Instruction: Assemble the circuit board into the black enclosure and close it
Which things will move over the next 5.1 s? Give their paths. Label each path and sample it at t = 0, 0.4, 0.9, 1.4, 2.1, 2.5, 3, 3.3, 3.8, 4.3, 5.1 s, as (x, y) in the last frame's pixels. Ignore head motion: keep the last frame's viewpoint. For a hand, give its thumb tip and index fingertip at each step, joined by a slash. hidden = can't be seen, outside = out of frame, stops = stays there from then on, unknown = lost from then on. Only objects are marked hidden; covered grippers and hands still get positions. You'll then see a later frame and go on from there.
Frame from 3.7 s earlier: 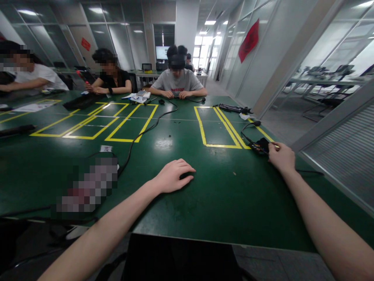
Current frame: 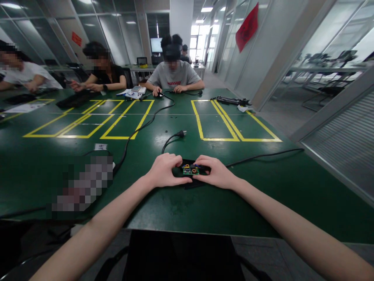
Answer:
green circuit board with power cord: (191, 169) (190, 170) (190, 170) (187, 168) (187, 166) (186, 165) (186, 167) (185, 178) (185, 173) stops
left hand: (192, 181)/(178, 171) (189, 185)/(186, 168) (187, 180)/(187, 165) (186, 177)/(186, 161) (184, 173)/(186, 160) (180, 163)/(178, 160) (179, 157)/(168, 168) (181, 165)/(167, 175) (178, 159)/(169, 171) (179, 160)/(172, 172) (176, 155)/(176, 155)
right hand: (193, 177)/(192, 171) (192, 178)/(191, 172) (200, 172)/(193, 164) (198, 168)/(197, 169) (197, 166)/(196, 167) (197, 165)/(196, 166) (200, 166)/(196, 166) (198, 174)/(196, 177) (198, 171)/(196, 172) (200, 172)/(198, 173) (198, 160)/(191, 155)

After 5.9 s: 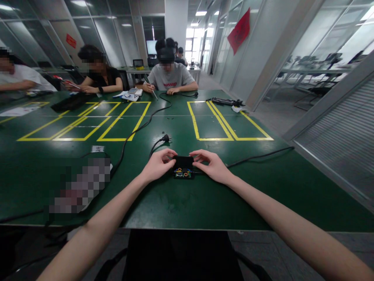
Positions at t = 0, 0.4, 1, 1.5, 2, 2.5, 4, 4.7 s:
black enclosure lid: (184, 162) (183, 163) (183, 162) (183, 166) (182, 173) (183, 171) (184, 171) (185, 168)
left hand: (176, 162)/(177, 157) (175, 162)/(177, 157) (175, 152)/(175, 158) (175, 150)/(174, 162) (183, 166)/(177, 168) (180, 166)/(179, 169) (180, 166)/(175, 171) (183, 175)/(186, 167)
right hand: (193, 164)/(189, 156) (194, 163)/(188, 157) (193, 160)/(187, 155) (196, 157)/(187, 156) (189, 179)/(184, 164) (189, 176)/(188, 170) (187, 178)/(186, 170) (189, 174)/(186, 167)

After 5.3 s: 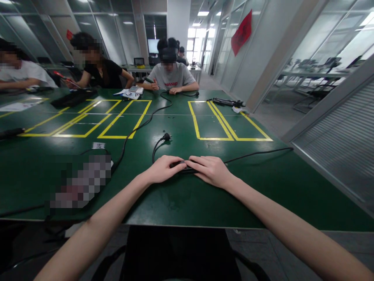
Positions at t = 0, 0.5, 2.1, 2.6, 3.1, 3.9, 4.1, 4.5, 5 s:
green circuit board with power cord: hidden hidden hidden hidden hidden (250, 137) (250, 137) (252, 137) (222, 157)
black enclosure base: (186, 171) (188, 168) (258, 124) hidden hidden (247, 140) (247, 140) (246, 140) (220, 162)
black enclosure lid: (186, 165) (188, 163) (260, 120) hidden hidden (254, 135) (255, 135) (255, 134) (224, 151)
left hand: (186, 164)/(187, 166) (186, 170)/(184, 161) (187, 169)/(190, 161) (188, 173)/(190, 169) stops
right hand: (193, 171)/(185, 163) (190, 168)/(190, 165) (252, 124)/(263, 128) unknown

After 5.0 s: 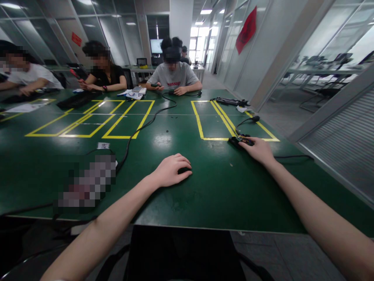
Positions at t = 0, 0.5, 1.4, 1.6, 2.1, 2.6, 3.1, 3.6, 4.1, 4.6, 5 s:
green circuit board with power cord: (227, 157) (183, 187) (188, 170) (187, 169) (187, 170) (188, 169) (190, 168) (190, 168) (189, 164) stops
black enclosure base: (227, 160) (182, 198) (191, 181) (192, 180) (193, 183) (193, 183) (191, 179) stops
black enclosure lid: (231, 150) (181, 177) (187, 161) (186, 159) (188, 157) stops
left hand: (192, 173)/(191, 172) (186, 167)/(180, 170) (189, 179)/(190, 167) (192, 182)/(192, 162) (194, 187)/(192, 160) (193, 181)/(191, 166) (190, 175)/(190, 167) (190, 176)/(190, 166) (177, 165)/(180, 162) (173, 166)/(175, 165) (174, 165)/(176, 164)

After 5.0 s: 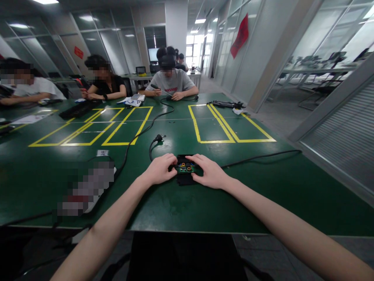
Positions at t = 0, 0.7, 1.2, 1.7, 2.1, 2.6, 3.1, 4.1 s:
left hand: (172, 169)/(174, 168) (172, 171)/(173, 171) (173, 176)/(174, 175) (174, 175)/(174, 175) (175, 175)/(174, 176) (177, 171)/(176, 174) (176, 171)/(175, 174) (177, 171)/(185, 159)
right hand: (193, 174)/(184, 159) (199, 168)/(202, 171) (200, 173)/(203, 175) (200, 171)/(208, 176) (200, 171)/(203, 176) (200, 164)/(201, 169) (199, 165)/(201, 169) (199, 163)/(196, 161)

